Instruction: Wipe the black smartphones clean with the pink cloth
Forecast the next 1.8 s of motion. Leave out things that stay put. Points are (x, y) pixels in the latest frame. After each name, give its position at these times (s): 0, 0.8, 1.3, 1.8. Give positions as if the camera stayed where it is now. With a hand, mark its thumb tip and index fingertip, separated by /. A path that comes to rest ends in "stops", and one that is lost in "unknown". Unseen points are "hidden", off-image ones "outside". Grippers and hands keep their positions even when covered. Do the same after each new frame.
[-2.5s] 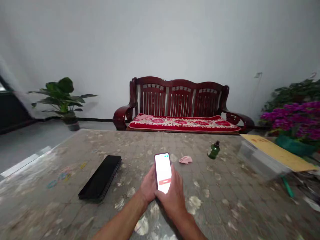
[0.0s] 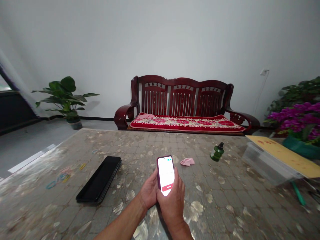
right hand: (164, 184)/(177, 169) (164, 186)/(177, 169) (166, 188)/(178, 169) (169, 189)/(179, 169)

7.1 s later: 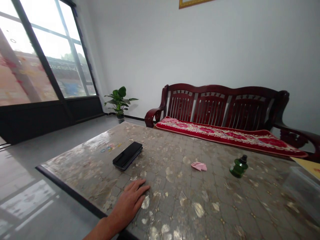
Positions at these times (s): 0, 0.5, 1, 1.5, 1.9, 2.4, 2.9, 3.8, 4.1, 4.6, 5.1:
pink cloth: (199, 166) (199, 166) (198, 166) (191, 167) (188, 165) (183, 160) (173, 163) (169, 161) (170, 160) (170, 161) (172, 159)
green spray bottle: (239, 167) (239, 167) (239, 167) (239, 167) (239, 167) (239, 167) (239, 167) (219, 166) (212, 166) (186, 166) (181, 163)
left hand: (143, 195)/(149, 188) (122, 174)/(125, 163) (124, 165)/(118, 151) (128, 162)/(126, 151) (129, 158)/(127, 150) (163, 167)/(167, 165) (173, 156)/(177, 152) (167, 152)/(173, 147) (167, 150)/(174, 146) (169, 151)/(172, 146) (171, 149)/(175, 146)

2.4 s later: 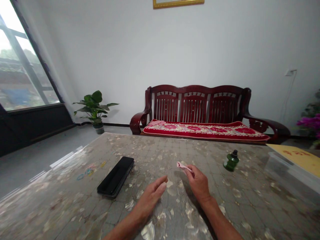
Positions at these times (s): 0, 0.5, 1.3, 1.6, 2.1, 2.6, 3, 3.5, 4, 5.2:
pink cloth: (183, 167) (173, 173) (167, 171) (168, 169) (168, 169) (170, 167) (174, 164) (173, 164) (176, 162) (175, 161)
green spray bottle: (231, 161) (231, 161) (215, 165) (210, 166) (187, 173) (184, 173) (183, 174) stops
left hand: (164, 182)/(167, 177) (170, 165)/(173, 158) (164, 161)/(169, 154) (163, 158)/(169, 152) (166, 159)/(167, 153) (167, 156)/(170, 151) (171, 153)/(173, 149) (170, 153)/(173, 148) (173, 151)/(177, 146) (167, 154)/(172, 151)
right hand: (187, 168)/(185, 168) (171, 182)/(166, 178) unknown

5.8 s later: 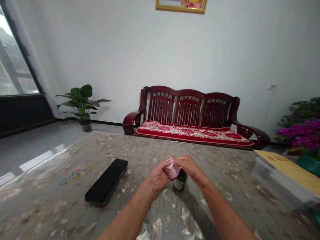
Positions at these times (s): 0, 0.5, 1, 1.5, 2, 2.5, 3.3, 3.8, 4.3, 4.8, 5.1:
pink cloth: (172, 169) (169, 163) (169, 161) (162, 161) (160, 161) (166, 158) (166, 165) (172, 161) (175, 161) stops
left hand: (170, 160)/(172, 156) (164, 169)/(168, 151) (161, 160)/(163, 156) (157, 153)/(165, 151) (157, 155)/(154, 151) (153, 150)/(160, 147) (163, 158)/(165, 151) (166, 152)/(172, 148) (168, 150)/(176, 148) (171, 150)/(178, 148) (171, 150)/(179, 148)
right hand: (175, 161)/(180, 168) (179, 150)/(182, 157) (178, 145)/(179, 151) (164, 153)/(166, 159) (167, 153)/(166, 152) (165, 151)/(164, 150) (182, 148)/(181, 152) (184, 162)/(180, 161) (183, 165)/(181, 166) stops

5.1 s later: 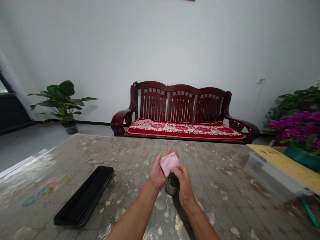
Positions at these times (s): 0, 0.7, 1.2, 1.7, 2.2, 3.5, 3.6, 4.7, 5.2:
pink cloth: (169, 163) (162, 168) (158, 173) (157, 175) (153, 179) (152, 179) (152, 179) (152, 179) (151, 181)
left hand: (162, 152)/(171, 148) (154, 158)/(160, 152) (151, 164)/(154, 156) (148, 165)/(152, 158) (143, 170)/(147, 161) (140, 172)/(146, 162) stops

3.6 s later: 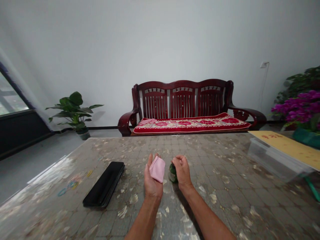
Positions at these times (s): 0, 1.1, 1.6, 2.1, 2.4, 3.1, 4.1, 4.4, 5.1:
pink cloth: (158, 169) (158, 169) (156, 170) (157, 170) (155, 169) (160, 170) (164, 168) (162, 172) (170, 166)
green spray bottle: (173, 173) (173, 172) (173, 173) (173, 173) (178, 167) (228, 150) (226, 151) stops
left hand: (147, 163)/(151, 155) (147, 163)/(151, 155) (145, 164)/(150, 156) (145, 165)/(150, 156) (148, 164)/(151, 156) (153, 163)/(157, 156) (159, 165)/(162, 164) (164, 165)/(164, 166) (138, 166)/(136, 161)
right hand: (174, 158)/(176, 158) (174, 157)/(172, 161) (174, 157)/(173, 161) (175, 158)/(172, 158) (174, 172)/(175, 162) (224, 149)/(234, 148) (163, 163)/(164, 165) (164, 167)/(165, 161) (170, 164)/(170, 162)

